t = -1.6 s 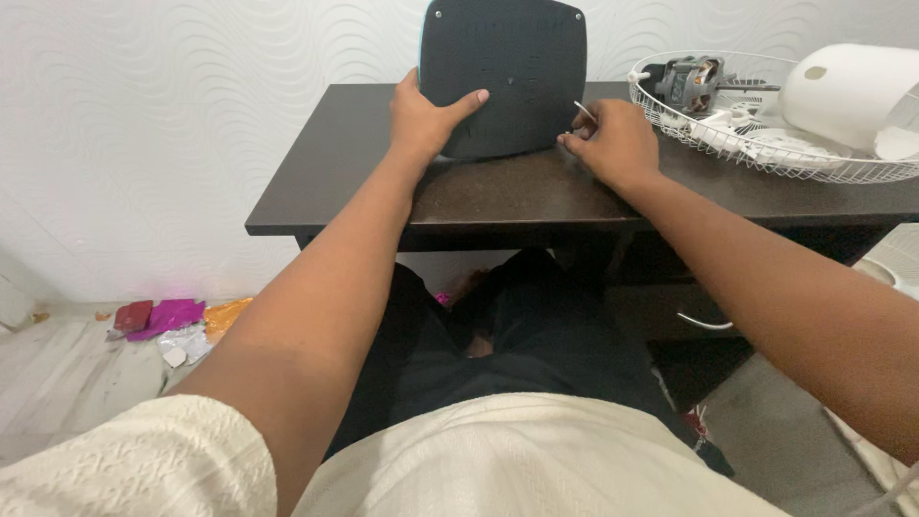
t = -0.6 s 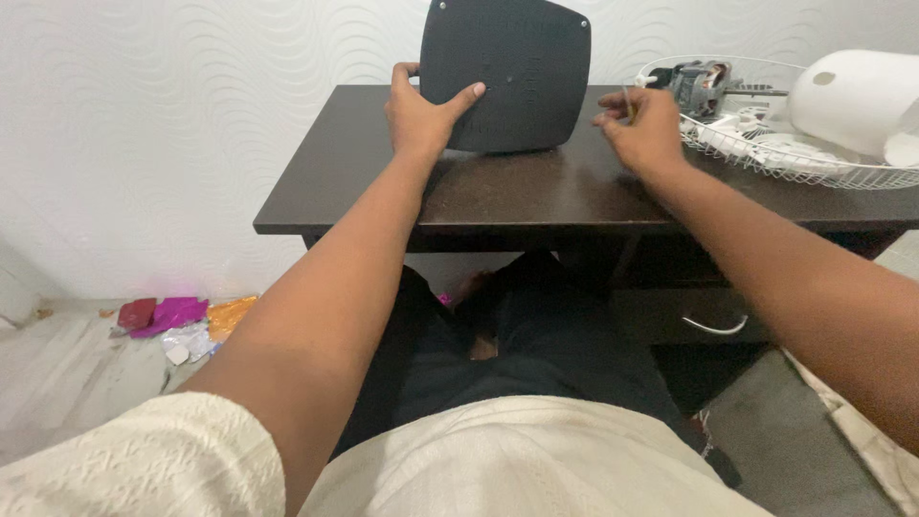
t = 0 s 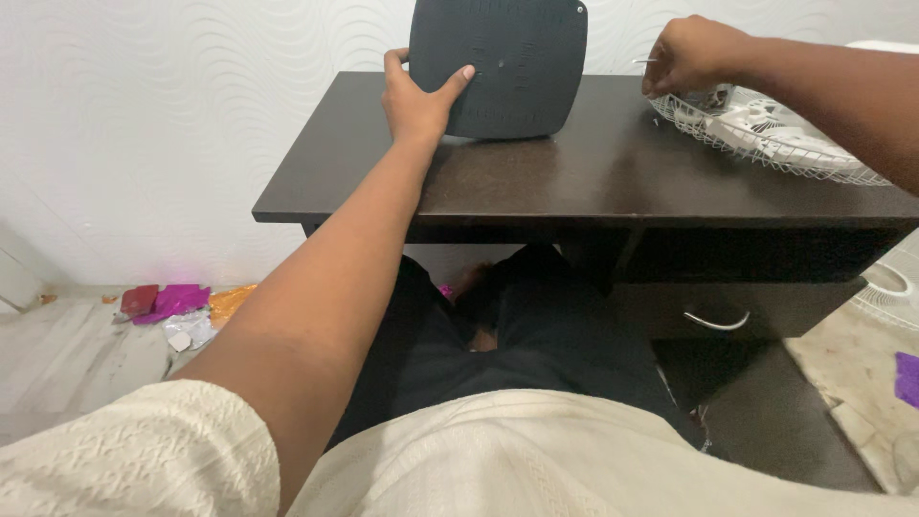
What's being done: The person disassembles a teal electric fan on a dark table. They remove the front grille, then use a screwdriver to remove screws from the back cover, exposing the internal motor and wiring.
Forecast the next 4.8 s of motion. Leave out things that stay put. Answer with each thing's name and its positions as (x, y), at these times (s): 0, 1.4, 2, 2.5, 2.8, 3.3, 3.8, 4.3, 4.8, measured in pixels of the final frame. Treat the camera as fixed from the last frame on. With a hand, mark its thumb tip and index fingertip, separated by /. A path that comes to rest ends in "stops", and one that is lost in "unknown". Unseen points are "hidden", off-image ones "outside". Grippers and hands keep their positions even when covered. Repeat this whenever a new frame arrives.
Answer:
teal fan stand: hidden hidden (404, 36) (416, 34) (419, 34) (430, 33) stops
black base cover plate: (497, 60) (491, 49) (486, 51) (486, 46) (487, 39) (496, 38) stops
yellow-handled screwdriver: (655, 60) (621, 64) (578, 108) (590, 96) (595, 105) (585, 112) (581, 115) (577, 119) (575, 128)
small silver screw: (580, 9) (581, 34) (560, 76) (540, 106) (540, 106) (546, 110) stops
left hand: (468, 71)/(414, 56) (432, 46)/(365, 21) (468, 82)/(412, 52) (484, 83)/(446, 63) (488, 90)/(455, 70) (494, 94)/(470, 85) stops
right hand: (653, 94)/(652, 85) (578, 56)/(578, 25) (549, 111)/(551, 104) (587, 110)/(592, 91) (581, 105)/(582, 103) (586, 109)/(589, 112) (583, 113)/(583, 120) (569, 110)/(580, 112) (555, 121)/(576, 113)

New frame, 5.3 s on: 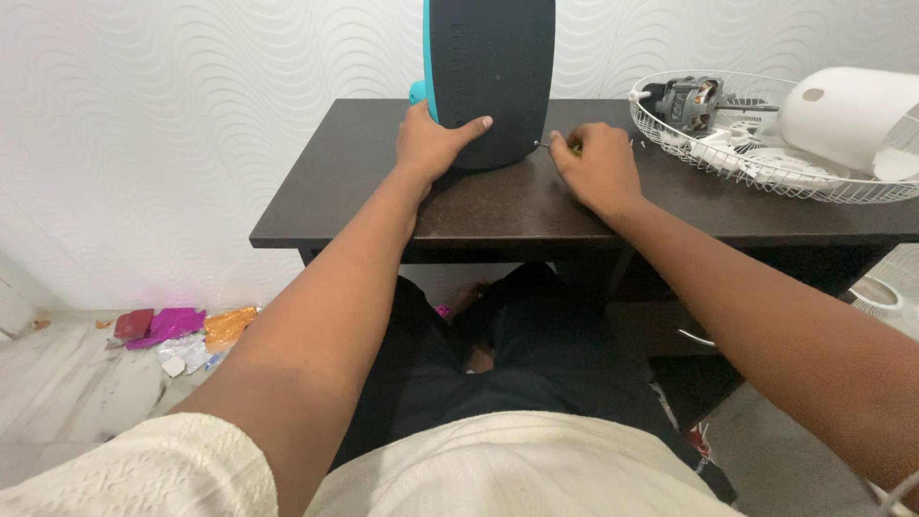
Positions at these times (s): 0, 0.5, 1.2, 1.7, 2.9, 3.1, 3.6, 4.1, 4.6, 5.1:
yellow-handled screwdriver: (569, 148) (564, 147) (568, 151) (563, 148) (566, 126) (577, 130) (575, 140) (576, 142) (580, 140) (568, 136)
right hand: (556, 141)/(568, 150) (561, 138)/(571, 142) (555, 149)/(572, 144) (562, 140)/(580, 159) (583, 108)/(577, 139) (576, 129)/(578, 132) (574, 136)/(576, 141) (577, 136)/(576, 143) (578, 132)/(577, 139) (571, 115)/(580, 150)

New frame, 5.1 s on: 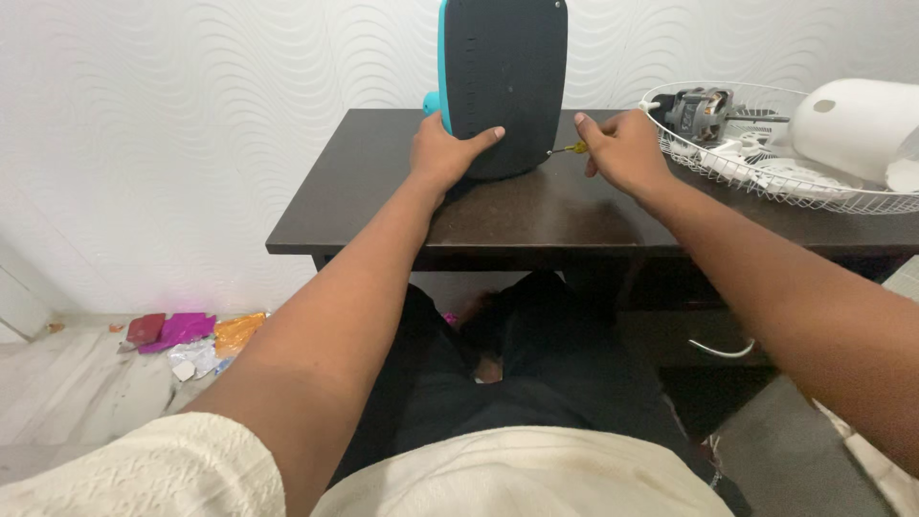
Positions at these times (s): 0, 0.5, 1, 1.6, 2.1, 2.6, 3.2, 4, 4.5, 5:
teal fan stand: (442, 80) (442, 85) (444, 84) (444, 85) (446, 84) (442, 87) (447, 86) (406, 88) stops
black base cover plate: (505, 85) (506, 87) (507, 89) (508, 87) (510, 86) (506, 89) (510, 88) (482, 105) stops
yellow-handled screwdriver: (577, 148) (582, 147) (580, 138) (571, 140) (667, 79) (621, 125) (628, 128) (579, 100) (579, 145) (576, 143)
small silver screw: (550, 152) (550, 152) (549, 159) hidden hidden hidden hidden (625, 157) hidden hidden
small silver screw: (557, 4) hidden hidden hidden hidden hidden hidden (540, 161) (547, 141) (546, 146)
left hand: (499, 135)/(469, 124) (500, 134)/(471, 121) (500, 138)/(473, 127) (501, 136)/(472, 123) (501, 136)/(470, 126) (500, 135)/(474, 124) (503, 134)/(473, 121) (447, 92)/(371, 66) (470, 133)/(408, 112) (471, 123)/(438, 118)
right hand: (580, 127)/(589, 161) (578, 153)/(576, 138) (556, 166)/(577, 156) (557, 164)/(566, 158) (647, 111)/(644, 102) (641, 138)/(637, 136) (644, 149)/(634, 144) (551, 125)/(561, 81) (574, 142)/(571, 124) (583, 151)/(580, 145)

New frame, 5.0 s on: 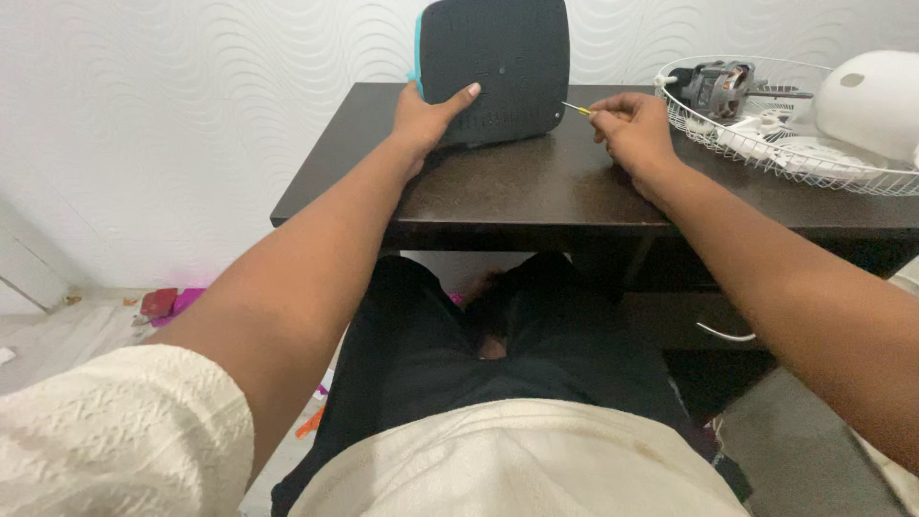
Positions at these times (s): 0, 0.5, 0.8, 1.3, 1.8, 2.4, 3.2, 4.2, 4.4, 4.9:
yellow-handled screwdriver: (589, 112) (587, 127) (587, 126) (590, 125) (591, 127) (593, 128) (595, 130) (597, 127) (595, 137) (597, 120)
small silver screw: (557, 115) (560, 121) (561, 121) (561, 121) (564, 122) (564, 122) (564, 123) (563, 119) (565, 123) (571, 131)
right hand: (596, 120)/(593, 114) (593, 126)/(597, 128) (594, 126)/(599, 128) (593, 120)/(598, 132) (584, 130)/(589, 124) (596, 135)/(583, 121) (588, 134)/(590, 125) (589, 121)/(595, 126) (593, 145)/(587, 134) (578, 135)/(592, 127)

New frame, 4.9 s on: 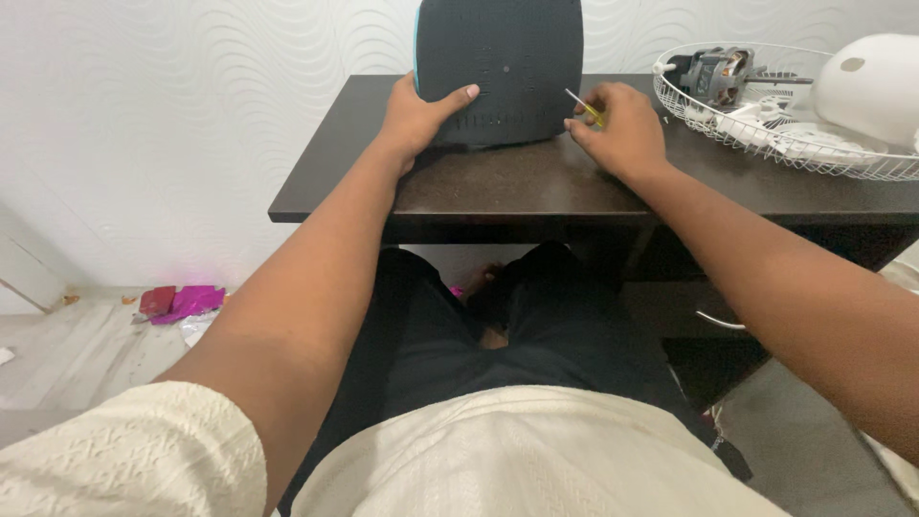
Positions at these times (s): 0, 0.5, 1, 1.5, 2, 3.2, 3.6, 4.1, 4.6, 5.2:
teal fan stand: (416, 49) (420, 48) hidden hidden hidden hidden hidden hidden hidden (474, 45)
black base cover plate: (500, 66) (507, 66) (505, 66) (505, 66) (506, 65) (507, 64) (504, 66) (503, 67) (505, 64) (532, 61)
yellow-handled screwdriver: (592, 111) (589, 115) (588, 114) (582, 120) (629, 121) (678, 37) (645, 53) (623, 86) (628, 38) (583, 74)
small silver screw: (566, 122) hidden hidden hidden (612, 131) stops
left hand: (475, 93)/(445, 80) (479, 93)/(456, 79) (478, 93)/(450, 82) (477, 94)/(449, 85) (477, 92)/(450, 81) (479, 93)/(449, 80) (474, 93)/(445, 82) (474, 94)/(441, 81) (469, 86)/(426, 65) (498, 83)/(465, 19)
right hand: (573, 126)/(587, 118) (573, 131)/(578, 118) (569, 131)/(581, 128) (573, 132)/(577, 123) (604, 143)/(608, 133) (651, 61)/(648, 54) (640, 83)/(639, 75) (636, 111)/(629, 106) (602, 45)/(600, 50) (549, 92)/(554, 96)

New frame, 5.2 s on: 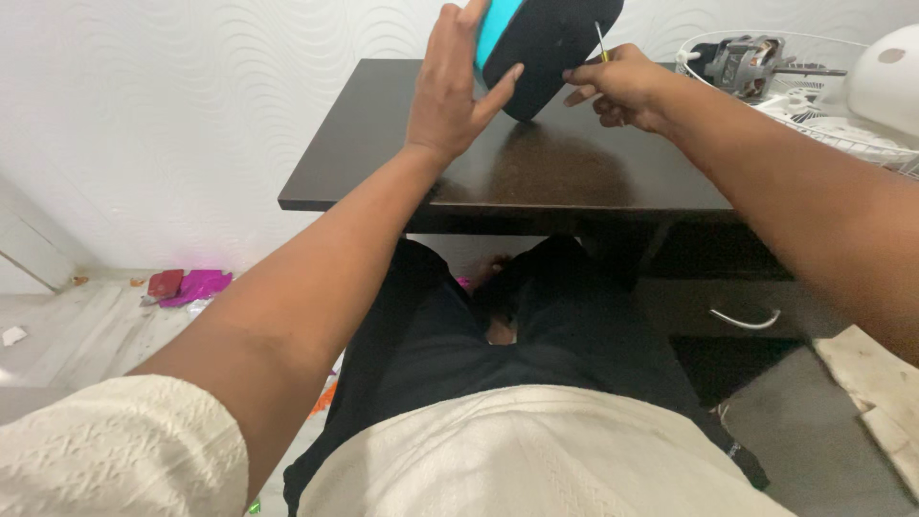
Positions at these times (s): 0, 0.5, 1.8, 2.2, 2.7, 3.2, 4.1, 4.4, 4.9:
teal fan stand: (494, 26) (524, 14) (545, 80) (529, 36) (401, 17) (380, 36) (442, 55) (437, 60) (450, 44)
black base cover plate: (554, 43) (572, 18) (529, 139) (533, 125) (536, 123) (545, 106) (562, 91) (562, 89) (582, 116)
yellow-handled screwdriver: (606, 59) (653, 25) (599, 126) (598, 147) (602, 128) (585, 110) (594, 108) (596, 107) (634, 142)
left hand: (518, 66)/outside (522, 80)/(548, 27) (582, 40)/(543, 27) outside outside/(377, 8) (288, 66)/(345, 23) (287, 28)/(361, 45) (390, 50)/(364, 8) (415, 28)/outside
right hand: (569, 78)/(575, 82) (653, 50)/(650, 8) (581, 137)/(585, 124) (587, 158)/(595, 141) (579, 157)/(580, 139) (563, 145)/(582, 134) (569, 127)/(582, 118) (574, 123)/(583, 115) (606, 162)/(611, 153)

